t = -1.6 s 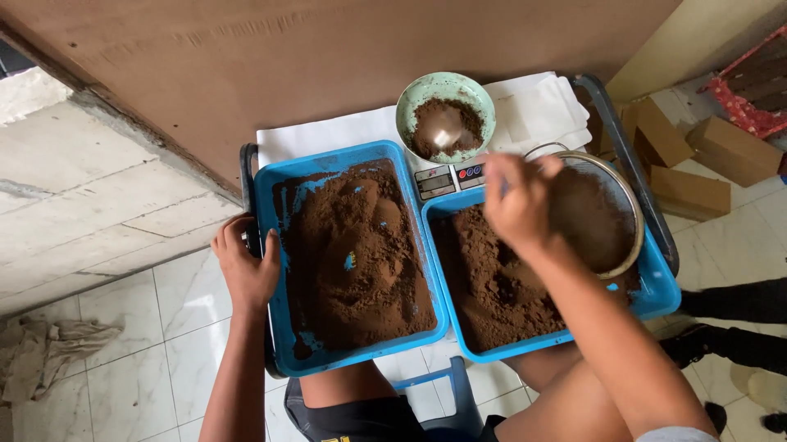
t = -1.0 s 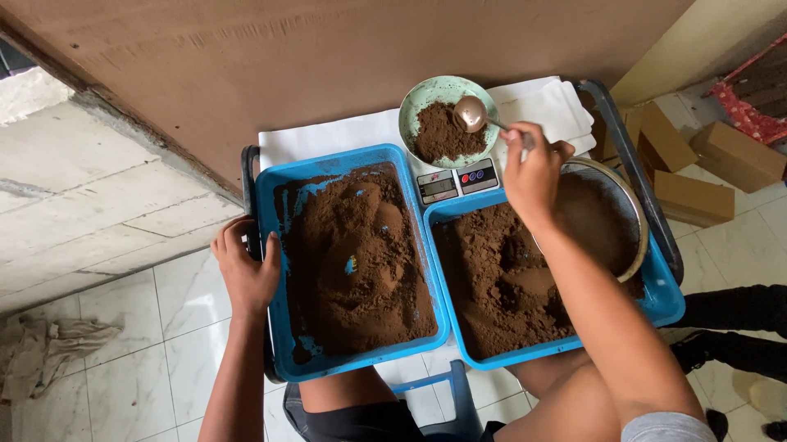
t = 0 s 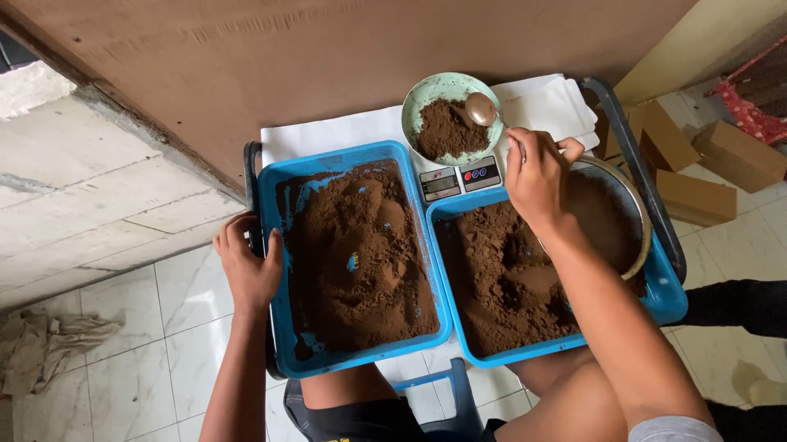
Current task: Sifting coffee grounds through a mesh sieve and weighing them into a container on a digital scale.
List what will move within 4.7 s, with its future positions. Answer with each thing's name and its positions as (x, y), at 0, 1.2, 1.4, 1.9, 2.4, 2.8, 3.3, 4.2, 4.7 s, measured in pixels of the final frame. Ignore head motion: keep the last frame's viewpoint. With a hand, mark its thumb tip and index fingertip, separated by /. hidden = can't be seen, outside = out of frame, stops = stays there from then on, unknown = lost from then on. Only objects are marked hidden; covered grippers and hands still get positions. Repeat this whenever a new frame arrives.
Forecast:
metal spoon with round bowl: (504, 130) (480, 172) (419, 228) (402, 258) (496, 142) (496, 130) (519, 114) stops
right hand: (510, 139)/(507, 134) (501, 173)/(491, 175) (440, 239)/(432, 238) (418, 267)/(409, 263) (499, 150)/(490, 149) (499, 132)/(498, 129) (544, 118)/(537, 117) (540, 116)/(533, 113) (536, 119)/(531, 115)

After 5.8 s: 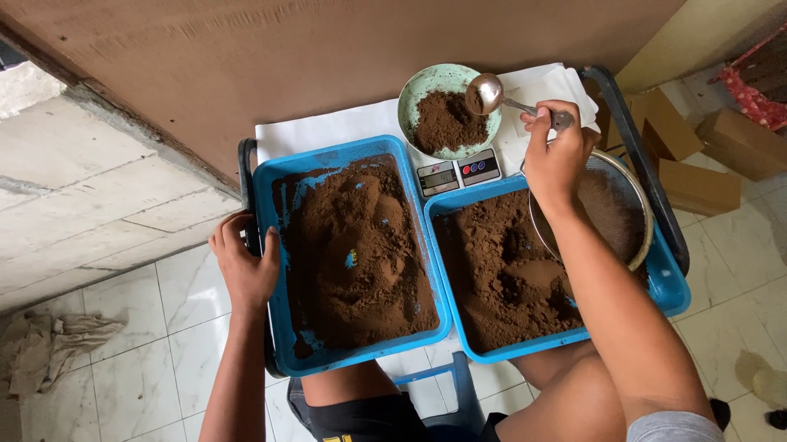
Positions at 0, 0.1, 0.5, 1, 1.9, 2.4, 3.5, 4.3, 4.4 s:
metal spoon with round bowl: (521, 107) (521, 106) (433, 202) (422, 264) (429, 225) (520, 117) (647, 202) (706, 205) (711, 204)
left hand: (271, 230)/(250, 216) (271, 229)/(250, 216) (272, 228)/(252, 216) (273, 229)/(251, 218) (275, 227)/(253, 214) (274, 228)/(253, 217) (488, 101)/(481, 67) (529, 142)/(514, 86) (527, 144)/(515, 88)
right hand: (545, 111)/(536, 108) (546, 111)/(538, 108) (455, 206)/(451, 214) (435, 272)/(426, 282) (450, 223)/(440, 225) (524, 122)/(522, 120) (680, 222)/(671, 214) (743, 235)/(733, 226) (745, 234)/(738, 227)

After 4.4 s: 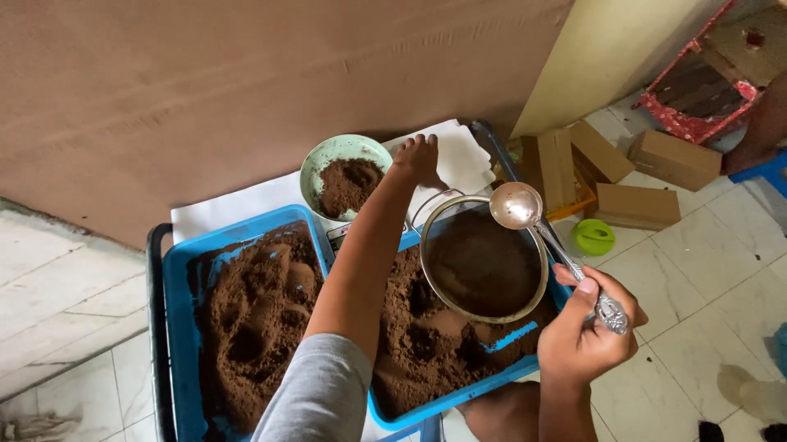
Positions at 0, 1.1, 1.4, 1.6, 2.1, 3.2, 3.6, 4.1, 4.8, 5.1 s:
metal spoon with round bowl: (559, 252) (540, 306) (506, 368) outside outside outside stops
white paper pouch: (453, 156) (452, 137) (440, 81) (362, 100) (218, 326) (229, 344) (250, 339) (287, 225) (199, 337) (194, 333)
left hand: (449, 194)/(430, 145) (438, 157)/(434, 160) (407, 102)/(404, 100) (302, 119)/(305, 116) (180, 362)/(189, 354) (194, 379)/(205, 381) (198, 362)/(203, 358) (55, 353)/(100, 363) (225, 395)/(195, 339) (228, 381)/(224, 354)
right hand: (591, 279)/(587, 271) (586, 276)/(580, 267) (578, 272)/(571, 262) (540, 269)/(531, 263) (404, 330)/(392, 326) (430, 381)/(425, 354) (287, 299)/(291, 233) (340, 212)/(345, 195) (265, 348)/(246, 356) (224, 384)/(202, 394)

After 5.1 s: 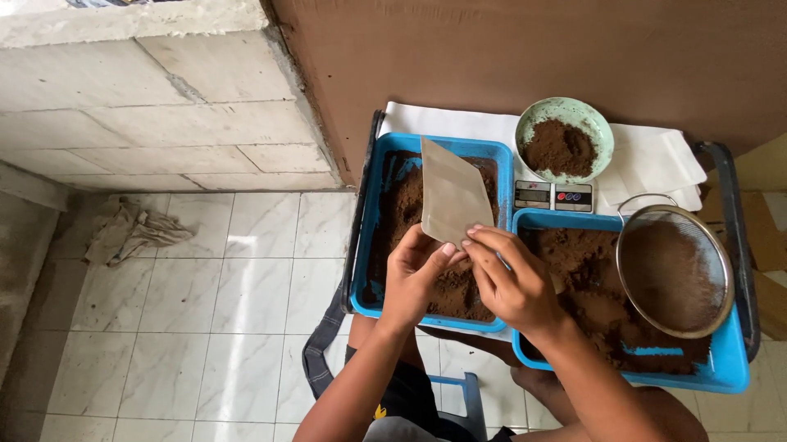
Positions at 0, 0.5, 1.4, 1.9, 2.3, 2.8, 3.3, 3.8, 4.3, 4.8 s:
white paper pouch: (455, 196) (452, 208) (442, 238) (445, 235) (446, 231) (451, 197) (460, 203) (473, 193) (482, 200) (493, 208)
left hand: (453, 246)/(448, 225) (445, 246)/(445, 225) (454, 245)/(458, 246) (461, 243)/(471, 249) (457, 241)/(463, 259) (462, 240)/(468, 250) (478, 239)/(472, 245) (476, 252)/(474, 249) (474, 271)/(473, 200) (490, 289)/(434, 193)
right hand: (472, 244)/(462, 242) (466, 261)/(461, 248) (469, 251)/(466, 247) (475, 237)/(474, 244) (476, 231)/(474, 242) (475, 240)/(476, 242) (493, 233)/(495, 225) (497, 230)/(486, 211) (506, 227)/(501, 201) (515, 237)/(507, 221)

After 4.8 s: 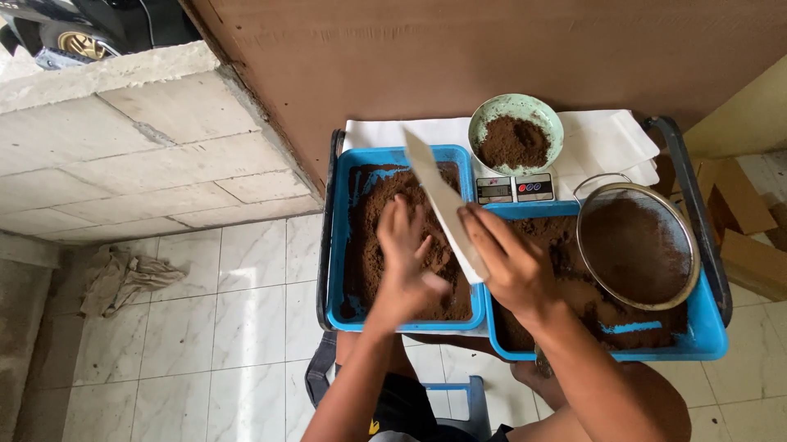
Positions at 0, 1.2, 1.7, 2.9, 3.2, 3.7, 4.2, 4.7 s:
white paper pouch: (445, 206) (411, 242) (407, 251) (426, 253) (410, 261) (371, 211) (375, 215) (373, 221)
left hand: (454, 285)/(388, 199) (413, 266)/(432, 205) (346, 233)/(360, 188) (457, 334)/(473, 224) (448, 331)/(476, 240) (398, 236)/(383, 172) (405, 242)/(387, 178) (401, 249)/(388, 184)
right hand: (471, 232)/(460, 217) (415, 355)/(440, 251) (412, 358)/(428, 268) (442, 327)/(450, 276) (438, 333)/(463, 311) (540, 318)/(552, 314) (525, 314)/(538, 319) (524, 310)/(537, 315)

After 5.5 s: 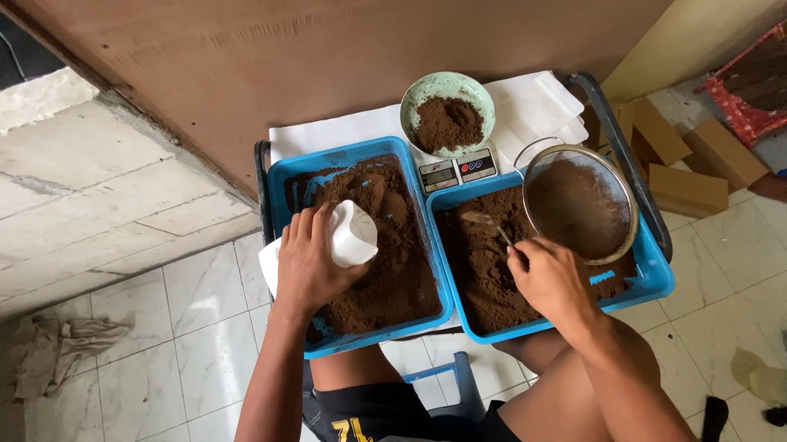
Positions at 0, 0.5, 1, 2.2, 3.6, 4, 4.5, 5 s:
metal spoon with round bowl: (507, 239) (515, 221) (519, 152) (496, 123) (441, 139) (505, 111) (494, 111) (489, 122)
white paper pouch: (326, 246) (359, 249) (351, 232) (350, 184) (355, 178) (327, 188) (333, 173) (333, 176)
left hand: (364, 267)/(334, 205) (392, 278)/(366, 210) (391, 253)/(356, 190) (385, 202)/(356, 152) (386, 200)/(343, 136) (361, 198)/(319, 137) (362, 185)/(321, 133) (367, 193)/(329, 137)
right hand: (512, 251)/(513, 250) (519, 219)/(506, 214) (528, 149)/(516, 153) (510, 121)/(495, 121) (456, 148)/(443, 145) (520, 117)/(506, 114) (495, 119)/(487, 112) (504, 118)/(490, 117)

